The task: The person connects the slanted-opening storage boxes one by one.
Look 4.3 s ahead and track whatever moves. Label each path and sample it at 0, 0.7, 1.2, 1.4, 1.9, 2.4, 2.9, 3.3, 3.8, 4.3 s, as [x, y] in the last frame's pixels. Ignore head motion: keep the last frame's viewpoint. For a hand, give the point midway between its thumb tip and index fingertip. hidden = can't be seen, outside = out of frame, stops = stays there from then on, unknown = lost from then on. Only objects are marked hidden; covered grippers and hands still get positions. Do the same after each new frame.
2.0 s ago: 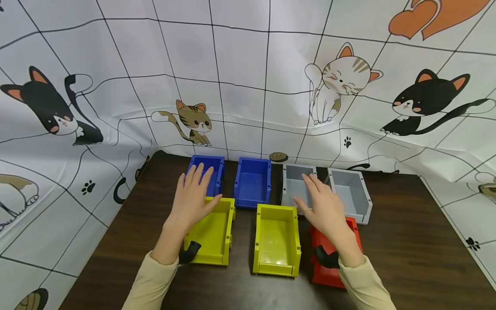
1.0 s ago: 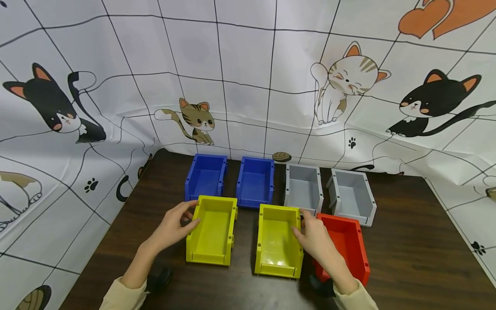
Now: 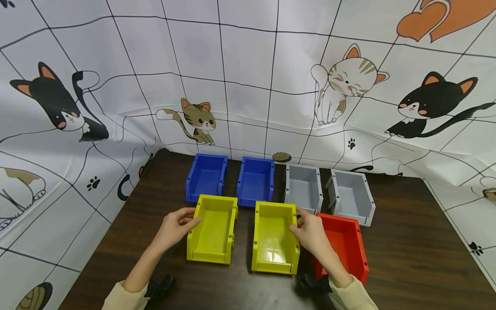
yellow storage box: [275, 238] [259, 225] [258, 225] stops
right hand: [290, 215] [276, 202] [275, 202] [275, 202] [272, 202] [271, 207] [271, 206] [244, 205] unknown

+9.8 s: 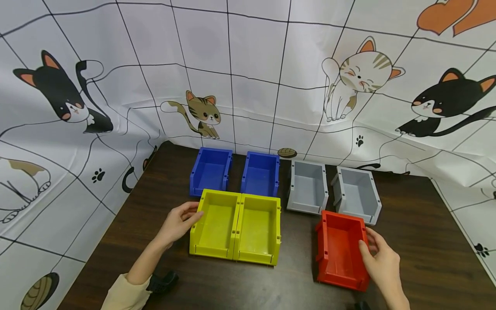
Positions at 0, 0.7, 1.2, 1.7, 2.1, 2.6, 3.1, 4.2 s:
red storage box: [343, 250] [338, 248] [323, 236] [311, 226] [308, 226] stops
right hand: [359, 234] [355, 233] [340, 218] [328, 209] [325, 209] [324, 211] [324, 211] [281, 208]

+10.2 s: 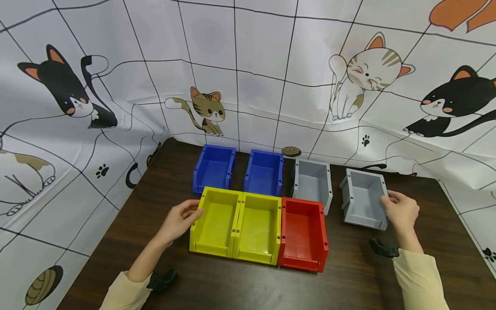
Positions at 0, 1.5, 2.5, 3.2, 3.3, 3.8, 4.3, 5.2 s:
gray storage box: [366, 199] [358, 235] [355, 232] [355, 233] [354, 233] [354, 233] [350, 236] [350, 237]
right hand: [382, 193] [377, 226] [375, 224] [361, 209] [346, 210] [328, 215] [325, 220] [324, 221]

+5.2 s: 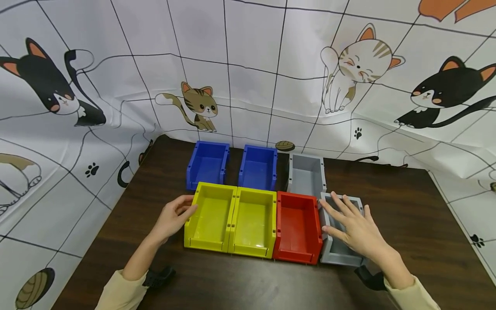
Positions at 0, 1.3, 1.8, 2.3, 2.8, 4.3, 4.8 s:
gray storage box: [306, 178] [306, 178] [306, 178] [306, 178] [306, 178] [308, 178] [333, 176]

